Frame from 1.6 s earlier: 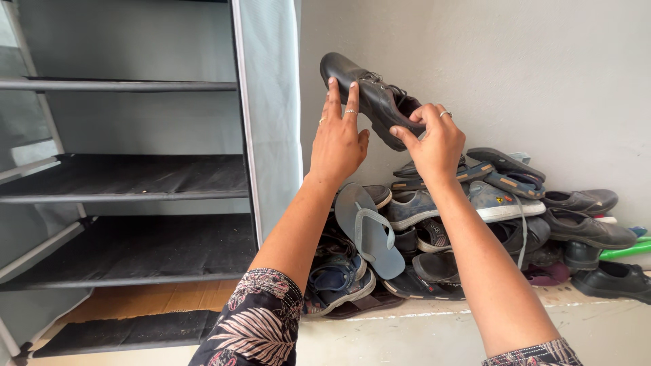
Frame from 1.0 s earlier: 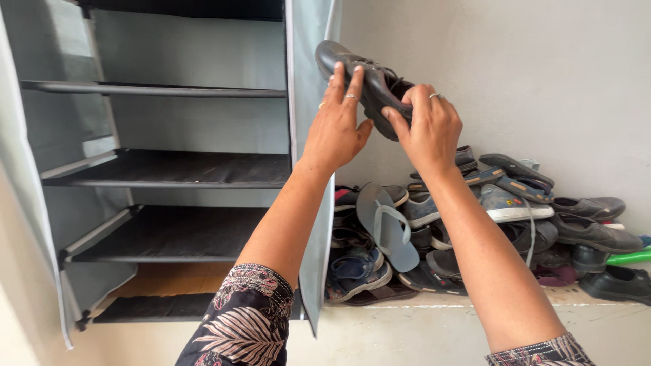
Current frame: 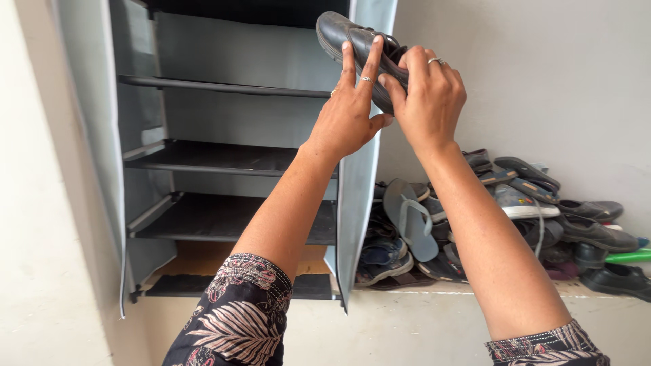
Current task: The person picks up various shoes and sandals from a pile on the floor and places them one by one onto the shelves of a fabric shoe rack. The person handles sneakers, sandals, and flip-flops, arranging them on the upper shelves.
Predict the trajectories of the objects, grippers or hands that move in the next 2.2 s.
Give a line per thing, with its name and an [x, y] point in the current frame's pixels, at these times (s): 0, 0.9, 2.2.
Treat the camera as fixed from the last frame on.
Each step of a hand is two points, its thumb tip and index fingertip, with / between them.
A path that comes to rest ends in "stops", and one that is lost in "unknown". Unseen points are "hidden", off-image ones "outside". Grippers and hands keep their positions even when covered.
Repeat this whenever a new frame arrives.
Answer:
black leather lace-up shoe: [364, 56] [212, 27] outside
left hand: [387, 125]/[378, 39] [266, 80]/[234, 22] outside
right hand: [383, 76]/[406, 68] [229, 48]/[238, 34] [216, 1]/outside

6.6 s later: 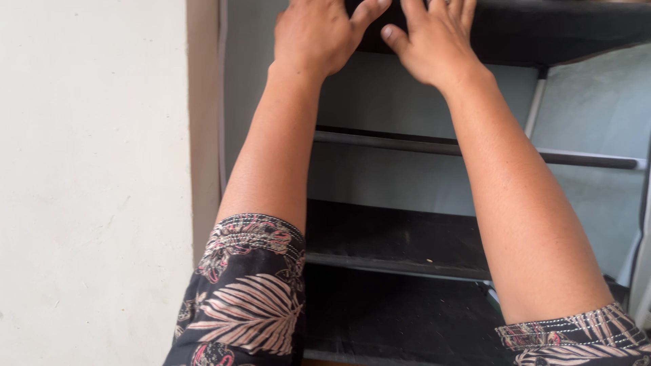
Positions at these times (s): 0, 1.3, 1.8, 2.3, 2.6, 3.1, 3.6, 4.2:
left hand: [384, 1]/[347, 2] [386, 81]/outside [435, 96]/[439, 17] [503, 132]/[513, 49] [546, 170]/[562, 73] [637, 193]/outside outside outside

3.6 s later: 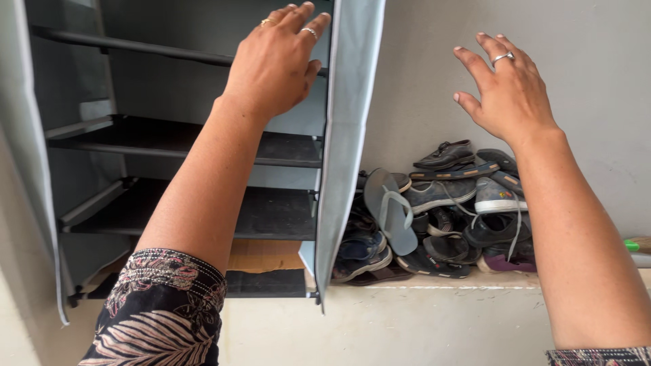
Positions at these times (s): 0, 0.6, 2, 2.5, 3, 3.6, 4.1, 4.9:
dark grey lace-up shoe with metal eyelets: [446, 156] [446, 156] [446, 156] [456, 157] [449, 158] [450, 153] [449, 142] [458, 125]
left hand: [311, 60]/[319, 13] [415, 95]/[426, 71] [424, 171]/[423, 161] [423, 180]/[420, 165] [422, 181]/[417, 162] [422, 177]/[417, 154] [416, 164]/[413, 138] [418, 146]/[413, 110]
right hand: [457, 98]/[459, 52] [514, 127]/[518, 93] [469, 166]/[470, 144] [460, 166]/[460, 147] [457, 160]/[453, 146] [455, 164]/[461, 153] [450, 155]/[460, 145] [450, 145]/[465, 133]

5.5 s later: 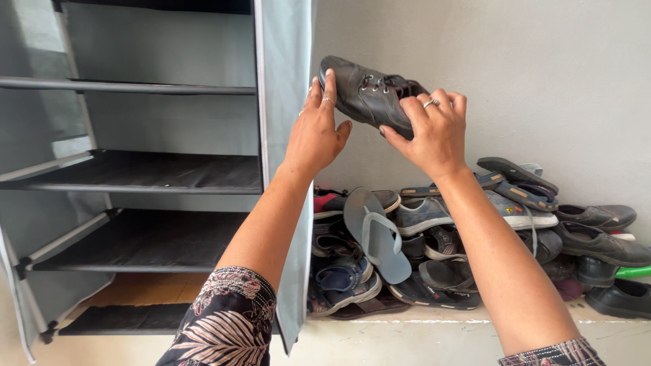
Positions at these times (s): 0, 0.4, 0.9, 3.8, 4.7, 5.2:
dark grey lace-up shoe with metal eyelets: [374, 97] [318, 63] [183, 10] hidden outside outside
left hand: [346, 126]/[326, 69] [298, 106]/[262, 34] [225, 100]/[144, 3] unknown
right hand: [385, 128]/[403, 108] [337, 102]/[356, 74] [205, 60]/[230, 31] outside [149, 12]/outside [155, 13]/outside

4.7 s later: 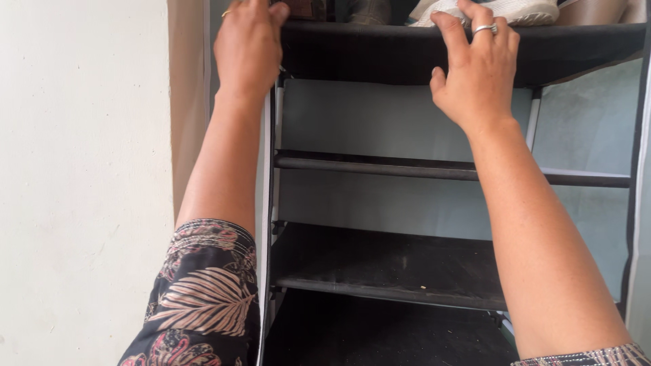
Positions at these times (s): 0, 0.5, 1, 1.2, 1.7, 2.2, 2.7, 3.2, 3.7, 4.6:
dark grey lace-up shoe with metal eyelets: [307, 9] [314, 24] [314, 24] [314, 24] [314, 24] [314, 24] [314, 24] [314, 24] [314, 24] hidden
left hand: [281, 7]/[274, 3] [304, 39]/[303, 12] [299, 51]/[300, 23] [278, 51]/[296, 20] [277, 51]/[302, 5] [278, 52]/[302, 8] [275, 61]/[300, 9] [272, 84]/[290, 20] [276, 99]/[294, 36] [320, 123]/[341, 65]
right hand: [442, 72]/[442, 29] [442, 73]/[440, 36] [441, 74]/[440, 34] [444, 74]/[443, 35] [443, 76]/[443, 38] [444, 74]/[444, 36] [440, 78]/[443, 38] [428, 95]/[432, 24] [432, 106]/[431, 24] [487, 125]/[492, 43]

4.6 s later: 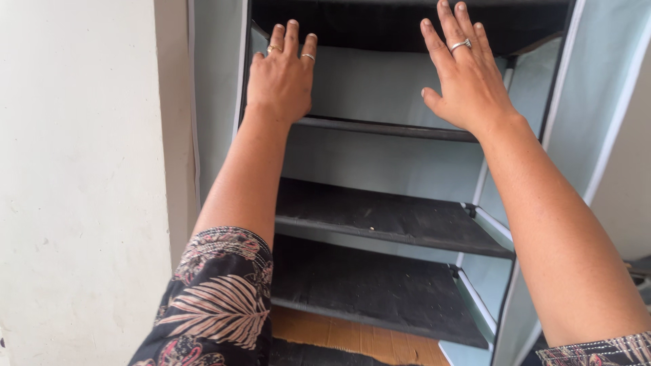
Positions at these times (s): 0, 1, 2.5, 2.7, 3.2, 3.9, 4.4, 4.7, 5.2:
left hand: [291, 81]/[309, 34] [332, 123]/[345, 67] [564, 161]/[599, 105] [600, 176]/[638, 125] [630, 204]/outside [570, 266]/[577, 233] [536, 284]/[534, 256] [530, 289]/[520, 257] [529, 292]/[504, 261]
right hand: [423, 91]/[424, 21] [489, 139]/[493, 56] outside outside outside outside [648, 323]/[623, 284] [626, 330]/[608, 289] [597, 328]/[595, 287]

